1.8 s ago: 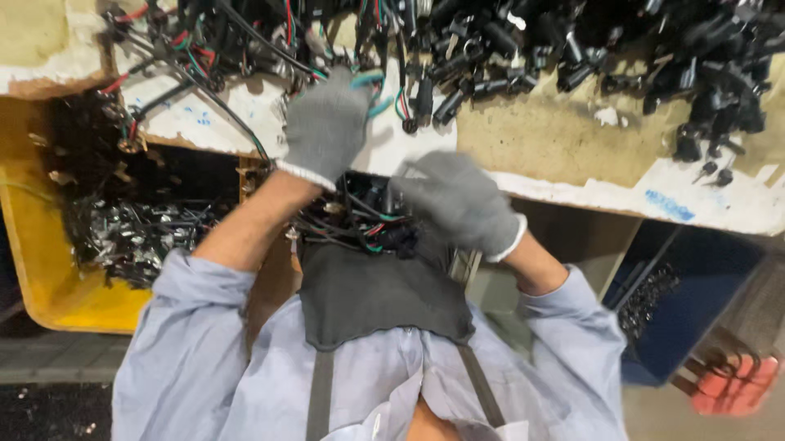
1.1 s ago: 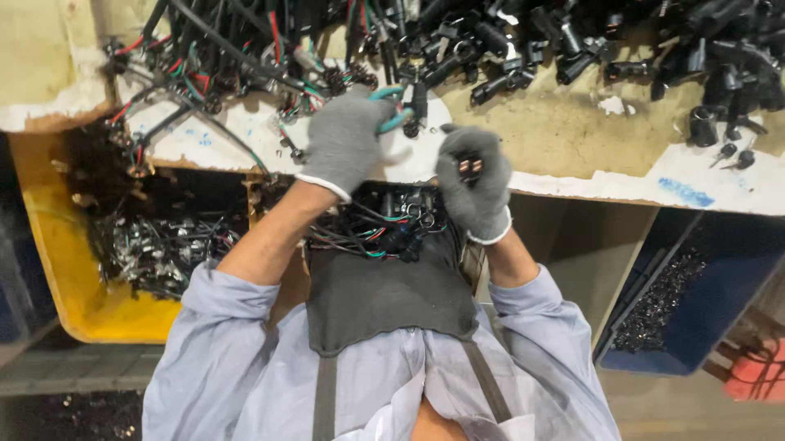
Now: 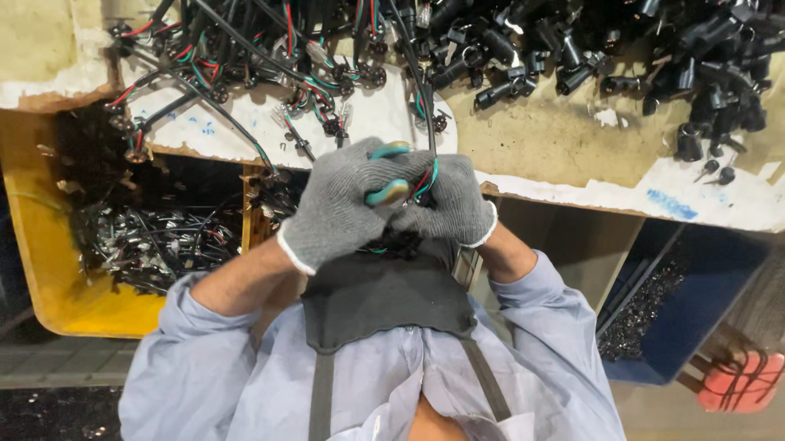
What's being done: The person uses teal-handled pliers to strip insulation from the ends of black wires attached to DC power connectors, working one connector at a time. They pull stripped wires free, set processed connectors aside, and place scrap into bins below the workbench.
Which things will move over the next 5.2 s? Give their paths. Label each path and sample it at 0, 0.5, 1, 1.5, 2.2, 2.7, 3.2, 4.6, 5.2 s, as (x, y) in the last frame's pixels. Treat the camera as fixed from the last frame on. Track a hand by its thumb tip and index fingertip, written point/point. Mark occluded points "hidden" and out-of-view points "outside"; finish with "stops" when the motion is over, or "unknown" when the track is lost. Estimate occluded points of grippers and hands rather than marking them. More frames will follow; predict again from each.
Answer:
teal-handled pliers: (386, 175) (393, 386) (354, 130) (372, 124) (346, 148) (367, 133) (365, 155) (240, 29) (394, 76)
black cable with colored leads: (427, 116) (359, 175) hidden hidden hidden hidden hidden hidden hidden
black cylindrical connector: (426, 102) (426, 102) (426, 102) (471, 114) (419, 190) (409, 182) hidden hidden hidden
black cable with colored leads: (408, 65) (408, 65) (387, 82) (383, 36) (397, 84) (406, 68) (412, 94) hidden hidden
left hand: (403, 191)/(408, 162) (402, 346)/(423, 334) (385, 144)/(381, 130) (391, 138)/(381, 115) (383, 175)/(390, 145) (399, 166)/(406, 137) (400, 187)/(408, 159) (281, 40)/(265, 59) (421, 95)/(384, 104)
right hand: (393, 231)/(389, 181) (385, 266)/(389, 245) (433, 162)/(459, 134) (456, 119)/(471, 98) (390, 204)/(406, 168) (385, 202)/(388, 155) (379, 204)/(388, 167) (345, 223)/(335, 202) (435, 124)/(430, 111)

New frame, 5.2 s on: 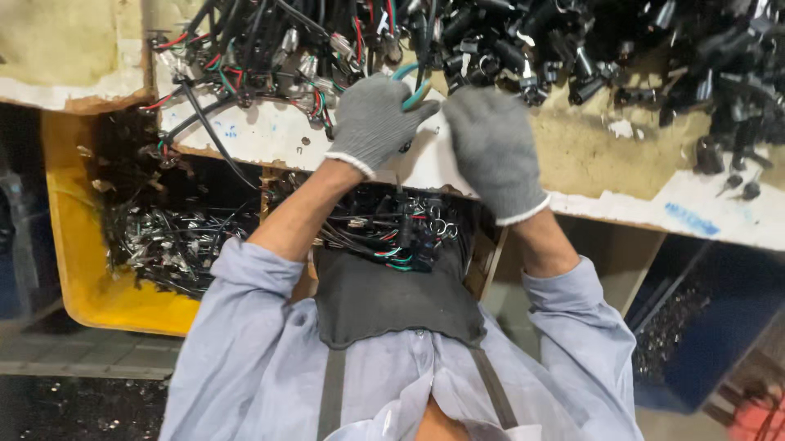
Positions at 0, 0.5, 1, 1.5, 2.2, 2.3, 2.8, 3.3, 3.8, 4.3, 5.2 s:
teal-handled pliers: (411, 87) (396, 132) (387, 111) (395, 183) (408, 286) (436, 358) (423, 372) (188, 142) (64, 277) (94, 209) (311, 216)
black cylindrical connector: hidden (493, 85) (438, 183) (432, 202) hidden hidden hidden hidden hidden hidden hidden
black cable with colored leads: (428, 37) (399, 58) (400, 56) (424, 116) (377, 158) (386, 181) (362, 197) hidden hidden hidden hidden
black cable with colored leads: (211, 129) (211, 129) (211, 129) (211, 129) (211, 129) (211, 129) (211, 129) (176, 120) (3, 231) (56, 175) (306, 247)
black cable with colored leads: (196, 118) (196, 118) (196, 118) (196, 118) (196, 118) (196, 118) (196, 118) (196, 118) (186, 125) (175, 134) (358, 163)
left hand: (436, 106)/(400, 114) (413, 161)/(397, 130) (402, 131)/(402, 109) (402, 195)/(405, 177) (433, 324)/(441, 303) (438, 333)/(447, 314) (427, 346)/(444, 312) (225, 145)/(206, 160) (120, 239)/(112, 263) (137, 191)/(128, 193) (329, 262)/(331, 224)
right hand: (450, 133)/(445, 120) (486, 90)/(496, 69) (418, 185)/(429, 168) (403, 226)/(403, 192) (400, 243)/(408, 219) (404, 248)/(409, 225) (406, 267)/(392, 239) (334, 209)/(322, 186) (179, 96)/(172, 76) (237, 119)/(242, 122) (364, 130)/(373, 131)

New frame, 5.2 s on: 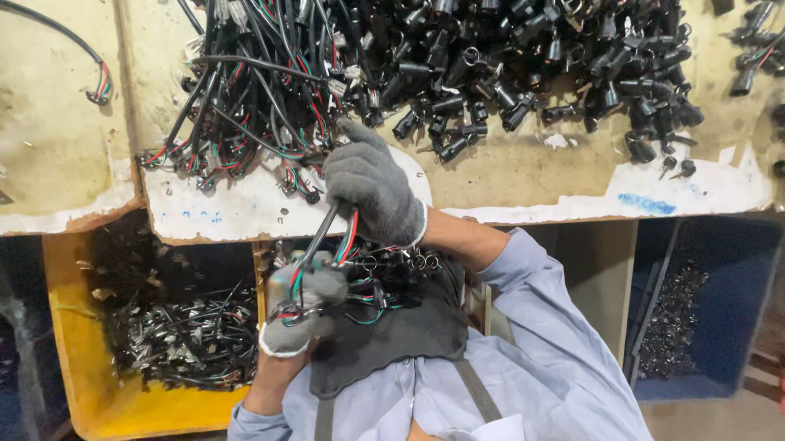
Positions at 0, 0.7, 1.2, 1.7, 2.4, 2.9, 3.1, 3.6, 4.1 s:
teal-handled pliers: (300, 279) (223, 272) hidden hidden (296, 151) (344, 139) (255, 139) (251, 221) (310, 198)
black cable with colored leads: (294, 306) (301, 266) hidden hidden hidden hidden hidden hidden hidden
black cable with colored leads: (326, 223) (336, 187) (338, 183) (340, 183) (372, 152) hidden hidden hidden hidden
black cable with colored leads: hidden hidden hidden hidden hidden hidden hidden (258, 163) (305, 135)
left hand: (326, 319)/(320, 283) (270, 299)/(263, 289) unknown
right hand: (328, 194)/(335, 193) (402, 240)/(385, 226) (416, 73)/(409, 65) (417, 82)/(388, 90) (419, 147)/(412, 138) (357, 107)/(338, 85) (401, 120)/(393, 107) (414, 125)/(417, 108) (416, 207)/(415, 205)

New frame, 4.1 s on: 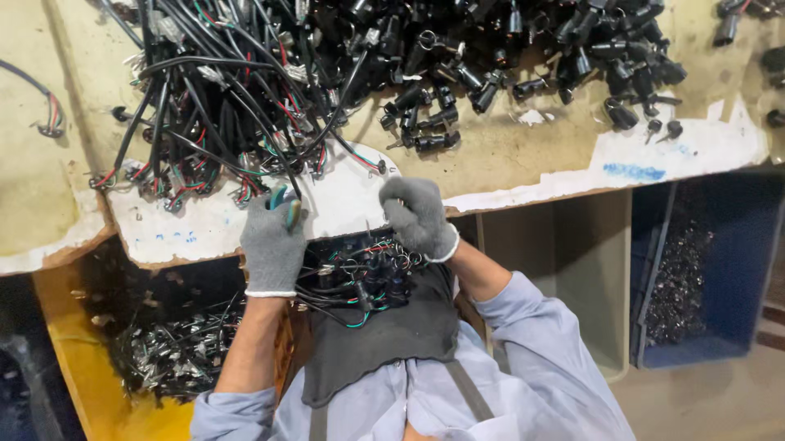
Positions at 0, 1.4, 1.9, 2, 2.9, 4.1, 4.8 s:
teal-handled pliers: (285, 205) (310, 186) (317, 236) (313, 247) (328, 211) (317, 218) (254, 248)
black cylindrical connector: hidden (382, 217) (369, 243) (371, 240) (370, 150) (370, 238) (375, 238)
black cable with colored leads: (270, 141) (280, 127) (329, 187) (322, 176) (349, 128) (346, 166) (300, 180)
left hand: (308, 218)/(302, 205) (329, 199)/(316, 180) (344, 242)/(339, 216) (332, 246)/(326, 225) (346, 225)/(344, 216) (352, 229)/(353, 205) (269, 258)/(315, 268)
right hand: (390, 202)/(389, 200) (364, 224)/(372, 211) (353, 278)/(345, 229) (355, 272)/(358, 233) (335, 156)/(342, 161) (358, 269)/(359, 219) (349, 275)/(348, 246)

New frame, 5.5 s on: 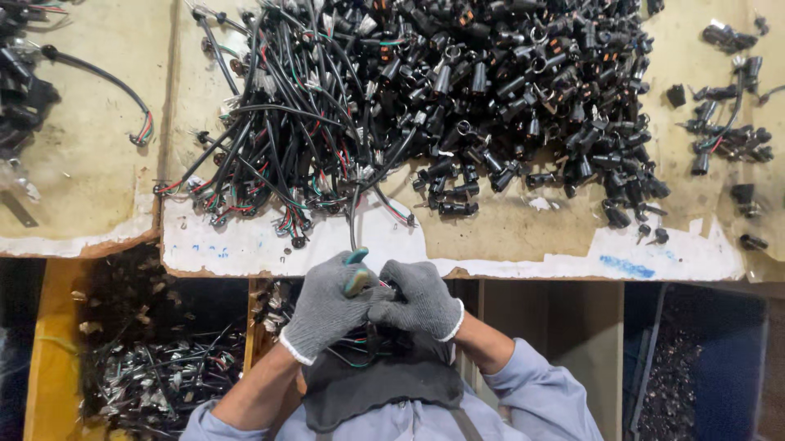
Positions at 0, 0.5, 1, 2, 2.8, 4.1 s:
teal-handled pliers: (356, 269) (325, 264) (276, 146) (334, 238) (334, 252) (353, 221)
black cylindrical connector: (390, 290) (417, 259) (449, 222) hidden hidden hidden
black cable with colored leads: (352, 223) (345, 221) (400, 191) hidden hidden hidden
black cylindrical connector: (456, 208) (456, 208) (454, 205) (450, 200) (393, 280) hidden
black cable with colored leads: hidden hidden hidden (388, 190) (394, 221) hidden
left hand: (386, 294)/(376, 287) (341, 281)/(353, 291) (306, 168)/(321, 177) (348, 247)/(344, 235) (361, 275)/(363, 254) (368, 233)/(347, 221)
right hand: (372, 312)/(389, 285) (368, 314)/(375, 289) (441, 225)/(428, 220) (444, 213)/(451, 194) (372, 297)/(386, 268) (421, 234)/(429, 210)

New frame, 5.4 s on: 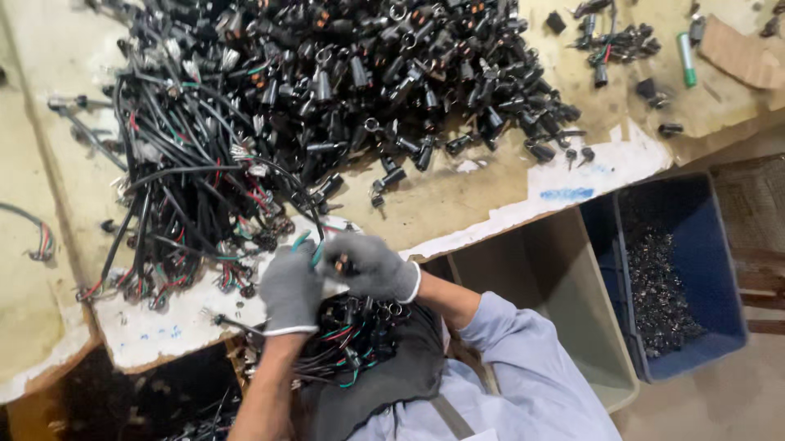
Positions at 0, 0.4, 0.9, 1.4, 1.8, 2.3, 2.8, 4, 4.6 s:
teal-handled pliers: (308, 247) (292, 288) (261, 344) (252, 198) (252, 246) stops
black cylindrical connector: (345, 263) (332, 296) (337, 298) (342, 300) (346, 302) hidden hidden hidden hidden
black cable with colored leads: (314, 214) (316, 245) (291, 271) (286, 304) (282, 332) (289, 314) hidden hidden hidden
bundle of wired connectors: (343, 337) (343, 337) (343, 337) (343, 337) (343, 337) (323, 382) (316, 375) (353, 428) (447, 328)
left hand: (309, 260)/(309, 247) (322, 299)/(315, 272) (295, 334)/(307, 331) (263, 216)/(246, 204) (281, 410)/(272, 430) (358, 393)/(329, 369) (358, 389)/(327, 350) (395, 388)/(390, 356) (440, 364)/(449, 350)
right hand: (328, 271)/(336, 256) (326, 325)/(327, 287) (327, 332)/(328, 315) (363, 359)/(337, 350) (356, 311)/(345, 289) (322, 370)/(332, 308) (281, 314)/(288, 314) outside/(358, 405) (459, 377)/(444, 298)

